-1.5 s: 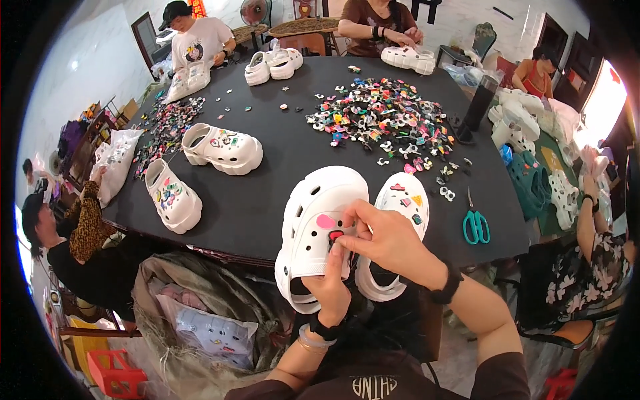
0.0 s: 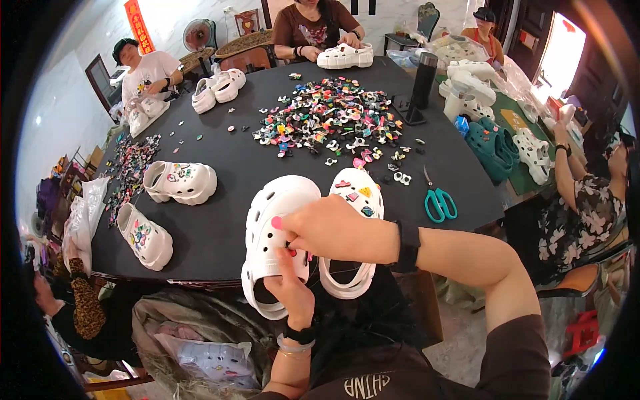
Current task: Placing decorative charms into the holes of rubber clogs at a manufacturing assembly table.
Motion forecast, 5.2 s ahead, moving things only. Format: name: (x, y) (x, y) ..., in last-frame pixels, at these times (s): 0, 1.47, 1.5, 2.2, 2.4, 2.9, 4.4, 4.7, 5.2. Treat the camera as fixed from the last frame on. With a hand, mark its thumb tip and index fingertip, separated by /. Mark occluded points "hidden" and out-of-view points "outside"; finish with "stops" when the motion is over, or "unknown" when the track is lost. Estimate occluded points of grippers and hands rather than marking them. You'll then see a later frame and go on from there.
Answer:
white clog with red bow: (278, 243) (280, 240) (282, 241) (266, 233) (271, 235) (207, 206) (244, 218) stops
white clog with planet charm: (350, 230) (350, 230) (350, 230) (346, 230) (348, 232) (351, 230) (335, 232) (328, 217) (340, 235)
red bow charm: (291, 250) hidden hidden (260, 212) (269, 208) (190, 200) (241, 186) stops
yellow cheese charm: (366, 191) (366, 191) (366, 191) (366, 191) (366, 191) (365, 192) (355, 200) (369, 227) (385, 243)
pink popsicle charm: (352, 197) hidden hidden hidden hidden (352, 197) (339, 204) (349, 236) (375, 246)
blue planet charm: (367, 211) hidden hidden hidden hidden (367, 212) (353, 222) (349, 248) (351, 251)
left hand: (279, 250)/(278, 238) (293, 237)/(301, 232) (295, 236)/(303, 233) (270, 227)/(272, 216) (270, 219)/(279, 214) (197, 223)/(204, 211) (340, 226)/(345, 220) (337, 259)/(335, 246) (365, 262)/(359, 241)
right hand: (299, 240)/(293, 230) (297, 231)/(312, 207) (298, 229)/(313, 206) (351, 214)/(353, 205) (350, 215)/(352, 214) (347, 245)/(348, 241) (345, 293)/(366, 253) (325, 317)/(320, 287) (387, 253)/(383, 256)

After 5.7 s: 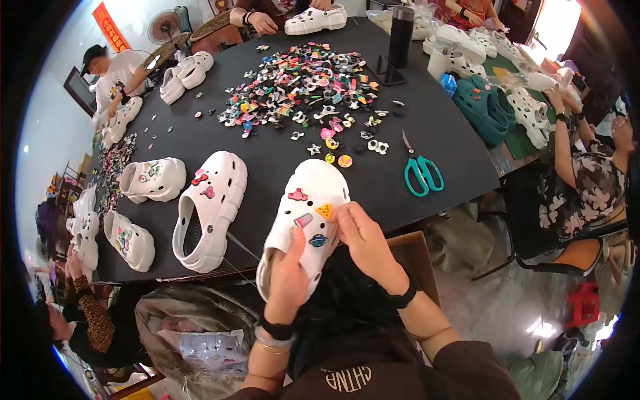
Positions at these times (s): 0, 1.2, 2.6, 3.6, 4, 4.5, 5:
white clog with planet charm: (305, 225) (305, 225) (280, 235) (282, 234) (280, 235) (282, 235) (286, 234)
yellow cheese charm: (325, 211) hidden (323, 249) (320, 247) (342, 242) (369, 176) (367, 171)
round white charm: hidden hidden hidden (324, 261) (342, 250) (366, 178) (361, 168)
pink popsicle charm: (303, 220) (309, 232) (274, 233) (274, 231) (272, 232) (273, 233) (277, 234)
blue planet charm: (317, 240) (324, 247) (294, 246) stops
left hand: (297, 226)/(307, 211) (296, 237)/(312, 219) (251, 248)/(280, 222) (244, 251)/(268, 230) (243, 251)/(266, 228) (246, 252)/(264, 230) (249, 255)/(266, 234)
right hand: (343, 214)/(335, 218) (329, 212)/(340, 220) (328, 229)/(315, 248) (345, 221)/(311, 234) (346, 251)/(335, 233) (375, 176)/(364, 173) (372, 171)/(363, 164)

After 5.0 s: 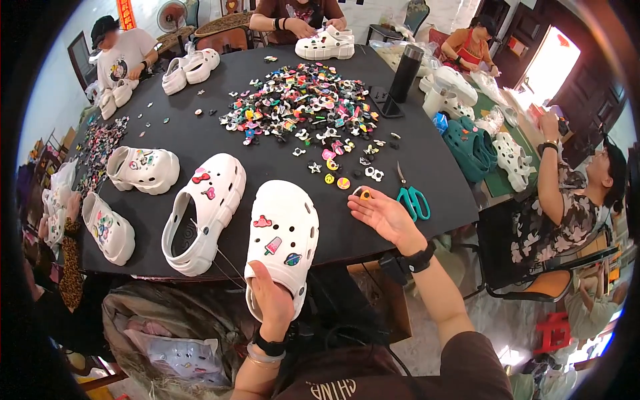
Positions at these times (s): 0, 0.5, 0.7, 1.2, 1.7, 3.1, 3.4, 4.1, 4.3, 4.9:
blue planet charm: (292, 259) (293, 261) (294, 259) hidden hidden (295, 257) (296, 258) (307, 266) (311, 269) (306, 267)
left hand: (246, 262)/(259, 244) (248, 264)/(261, 247) (250, 261)/(268, 244) (254, 268)/(268, 249) (254, 260)/(271, 243) (267, 255)/(272, 242) (269, 255)/(272, 244) (284, 267)/(282, 256) (291, 273)/(289, 262) unknown
right hand: (369, 196)/(360, 188) (369, 195)/(360, 196) (340, 220)/(335, 225) (265, 273)/(294, 254) (266, 256)/(293, 242) (369, 184)/(365, 168) (336, 115)/(331, 109) (319, 115)/(316, 110) (308, 116)/(303, 111) (308, 123)/(301, 119)

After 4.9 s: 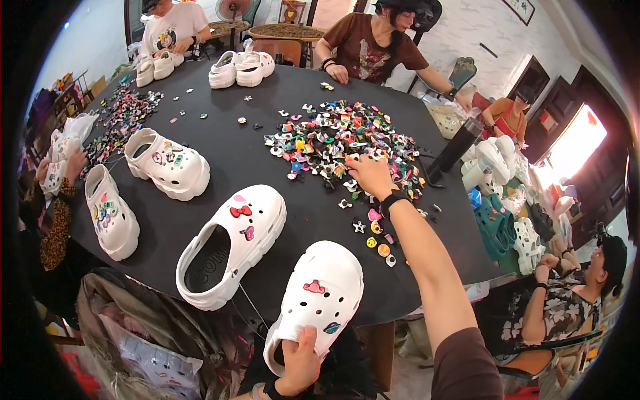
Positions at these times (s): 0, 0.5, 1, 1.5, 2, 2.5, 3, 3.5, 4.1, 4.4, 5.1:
white clog with planet charm: (316, 305) (315, 304) (318, 306) (316, 308) (316, 305) (310, 305) (308, 311) (302, 311) (315, 309) stops
red heart charm: (352, 160) (375, 181) (336, 312) (319, 316) (314, 322) (308, 319) (310, 314) (301, 307) (309, 312) (303, 317) (306, 317)
blue planet charm: (331, 326) (330, 325) (331, 327) (328, 330) (325, 333) (323, 329) (322, 328) (316, 323) (324, 329) stops
right hand: (356, 170)/(350, 163) (383, 177)/(368, 176) (342, 318)/(345, 307) (325, 326)/(333, 319) (323, 326)/(328, 321) (318, 316)/(321, 310) (314, 310)/(290, 261) (308, 305)/(289, 277) (367, 323)/(363, 317) (334, 343)/(339, 332) (320, 342)/(335, 335)

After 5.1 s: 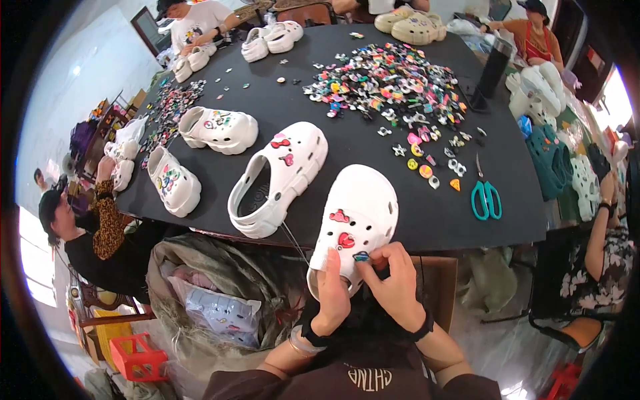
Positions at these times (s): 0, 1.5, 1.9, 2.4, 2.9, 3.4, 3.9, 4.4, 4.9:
white clog with red bow: (278, 178) (278, 178) (278, 178) (278, 178) (277, 179) (296, 205) (344, 200) (351, 203) (339, 200)
white clog with planet charm: (353, 230) (348, 229) (350, 229) (342, 228) (342, 225) (352, 215) (398, 193) (404, 183) (399, 186)
red bow charm: (280, 143) (280, 143) (280, 143) (280, 143) (279, 144) (287, 183) (343, 172) (355, 167) (341, 178)
red heart charm: (346, 240) (342, 231) (344, 232) (342, 220) (349, 198) (355, 180) (407, 156) (418, 157) (397, 155)
blue planet charm: (361, 256) (357, 251) (358, 251) (356, 240) (361, 220) (373, 193) (424, 171) (434, 171) (415, 167)
left hand: (328, 250)/(342, 235) (330, 250)/(348, 232) (330, 251)/(346, 231) (332, 268)/(340, 253) (258, 220)/(241, 198) (318, 261)/(315, 253) (371, 268)/(369, 244) (323, 234)/(298, 207) (341, 258)/(318, 211)
right hand: (359, 266)/(374, 259) (365, 259)/(364, 243) (361, 260)/(370, 246) (361, 252)/(369, 235) (334, 293)/(374, 232) (374, 235)/(389, 197) (425, 213)/(428, 187) (386, 233)/(409, 213) (367, 231)/(391, 188)

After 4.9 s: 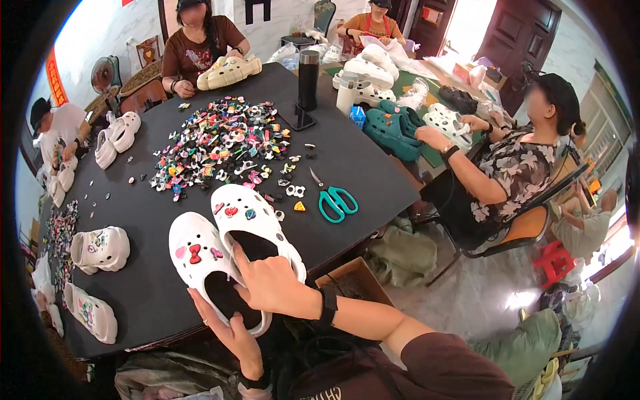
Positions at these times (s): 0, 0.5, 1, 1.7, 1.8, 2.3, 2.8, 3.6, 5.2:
white clog with red bow: (214, 270) (291, 270) (416, 177) (389, 132) stops
white clog with planet charm: (257, 232) (322, 186) (434, 149) (407, 131) stops
red bow charm: (195, 254) (350, 280) hidden hidden hidden hidden hidden hidden hidden
red heart charm: (231, 211) (351, 209) hidden hidden hidden hidden hidden hidden hidden
left hand: (236, 318)/(194, 289) (270, 348)/(226, 326) (233, 271)/(221, 257) (241, 276)/(238, 263) (268, 283)/(272, 271) (301, 314)/(296, 302) (287, 326)/(280, 331) (292, 328)/(287, 327) (93, 272)/(74, 253)
right hand: (242, 286)/(240, 242) (317, 294)/(322, 268) (436, 170)/(439, 169) (374, 292)/(384, 283) (394, 300)/(403, 288) (358, 301)/(362, 280) (304, 282)/(303, 277) (294, 283)/(293, 279) (340, 297)/(332, 284)

